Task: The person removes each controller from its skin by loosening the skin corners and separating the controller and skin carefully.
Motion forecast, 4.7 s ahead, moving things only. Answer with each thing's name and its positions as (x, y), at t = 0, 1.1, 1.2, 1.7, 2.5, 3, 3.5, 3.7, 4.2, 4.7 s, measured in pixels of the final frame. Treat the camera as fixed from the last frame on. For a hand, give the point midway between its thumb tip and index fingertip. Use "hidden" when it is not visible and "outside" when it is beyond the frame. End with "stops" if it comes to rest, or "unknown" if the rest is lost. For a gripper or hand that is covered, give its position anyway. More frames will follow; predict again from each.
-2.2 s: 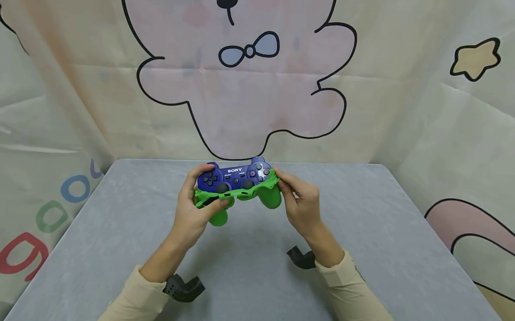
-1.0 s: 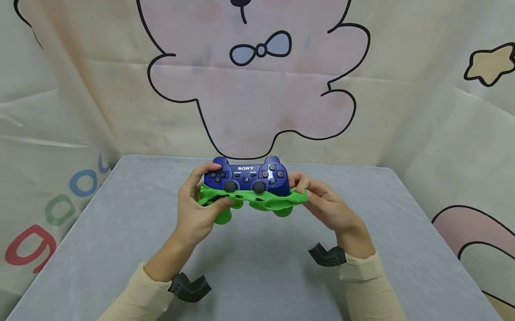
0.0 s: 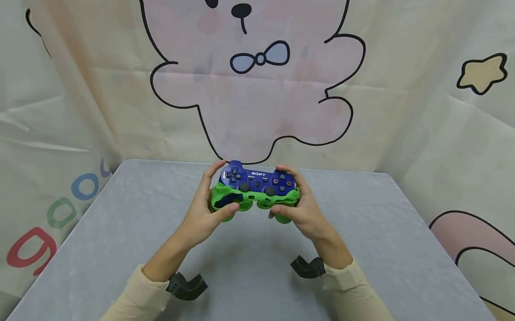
blue Sony game controller: (257, 182) (274, 166) (273, 166) (269, 171) (274, 165) (253, 187) (246, 176) (246, 177) (241, 173) (240, 173)
green silicone controller skin: (254, 200) (265, 182) (263, 182) (260, 187) (264, 188) (250, 212) (248, 199) (248, 200) (245, 195) (245, 194)
left hand: (235, 181) (235, 181) (236, 182) (234, 196) (233, 185) (237, 188) (229, 180) (229, 180) (224, 177) (224, 178)
right hand: (277, 186) (292, 173) (290, 172) (287, 176) (293, 171) (274, 184) (286, 178) (288, 182) (284, 176) (277, 179)

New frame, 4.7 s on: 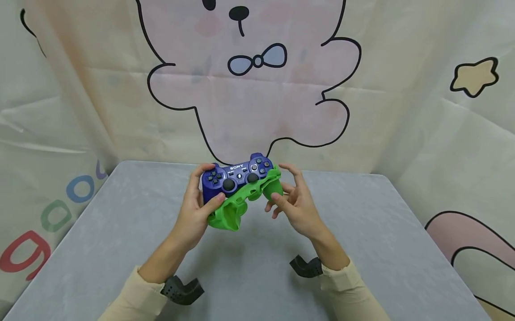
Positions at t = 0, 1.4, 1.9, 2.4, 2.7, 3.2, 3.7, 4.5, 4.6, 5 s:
green silicone controller skin: (243, 196) (241, 196) (241, 198) (242, 200) (241, 199) (242, 203) (245, 209) (241, 206) (241, 204) (246, 208)
right hand: (276, 181) (275, 186) (278, 196) (278, 201) (278, 188) (280, 192) (283, 207) (283, 188) (284, 188) (286, 199)

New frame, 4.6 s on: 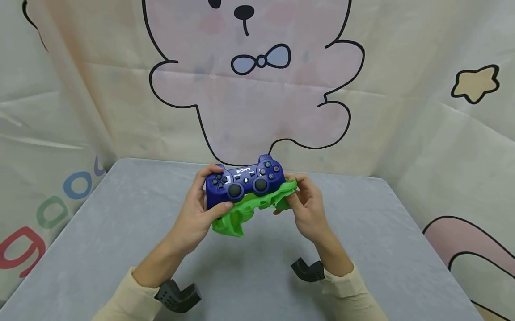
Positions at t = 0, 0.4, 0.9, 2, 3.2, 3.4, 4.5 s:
blue Sony game controller: (245, 179) (247, 181) (244, 176) (235, 170) (256, 191) (255, 190) (231, 177)
green silicone controller skin: (251, 204) (252, 206) (250, 205) (246, 203) (244, 265) stops
left hand: (230, 188) (227, 184) (226, 183) (219, 178) (240, 192) (241, 191) (213, 180)
right hand: (287, 189) (289, 200) (287, 198) (286, 191) (278, 180) (277, 180) (256, 178)

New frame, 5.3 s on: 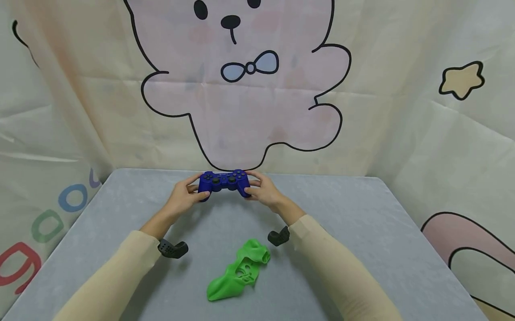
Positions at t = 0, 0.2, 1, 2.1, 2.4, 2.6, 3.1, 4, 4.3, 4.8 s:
green silicone controller skin: (241, 270) (241, 270) (241, 270) (241, 270) (242, 268) (242, 267) (248, 220) (240, 201) (239, 199) (235, 199)
left hand: (208, 182) (208, 181) (209, 180) (224, 212) (245, 261) (245, 263) (246, 215) (226, 193) (220, 188) (208, 185)
right hand: (247, 180) (248, 180) (244, 177) (248, 218) (251, 256) (253, 251) (264, 206) (261, 194) (267, 188) (265, 191)

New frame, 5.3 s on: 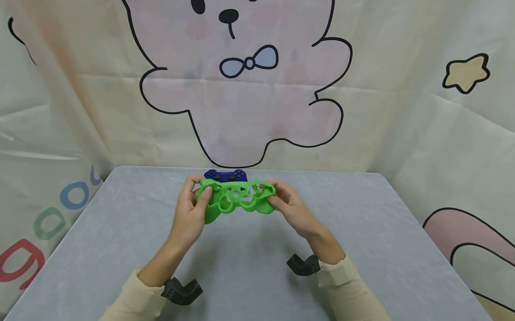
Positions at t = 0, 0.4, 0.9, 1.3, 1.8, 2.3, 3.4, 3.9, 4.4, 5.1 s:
green silicone controller skin: (236, 197) (244, 202) (243, 201) (236, 200) (243, 203) (238, 201) (237, 201) (238, 202) (237, 201) (210, 213)
left hand: (213, 186) (218, 190) (222, 191) (215, 188) (215, 188) (221, 183) (218, 193) (226, 193) (218, 200) (192, 209)
right hand: (265, 192) (279, 197) (274, 194) (266, 194) (272, 183) (259, 191) (262, 189) (261, 193) (260, 194) (239, 211)

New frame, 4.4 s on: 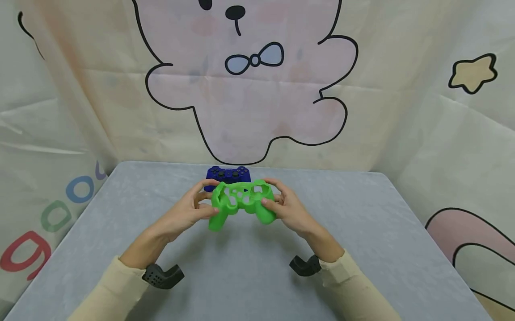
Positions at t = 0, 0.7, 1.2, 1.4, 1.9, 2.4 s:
green silicone controller skin: (241, 198) (214, 209) (197, 216) (191, 218) (184, 219) (183, 222)
left hand: (222, 196) (196, 205) (179, 211) (175, 211) (170, 212) (168, 218)
right hand: (264, 191) (243, 208) (224, 213) (219, 217) (211, 219) (209, 222)

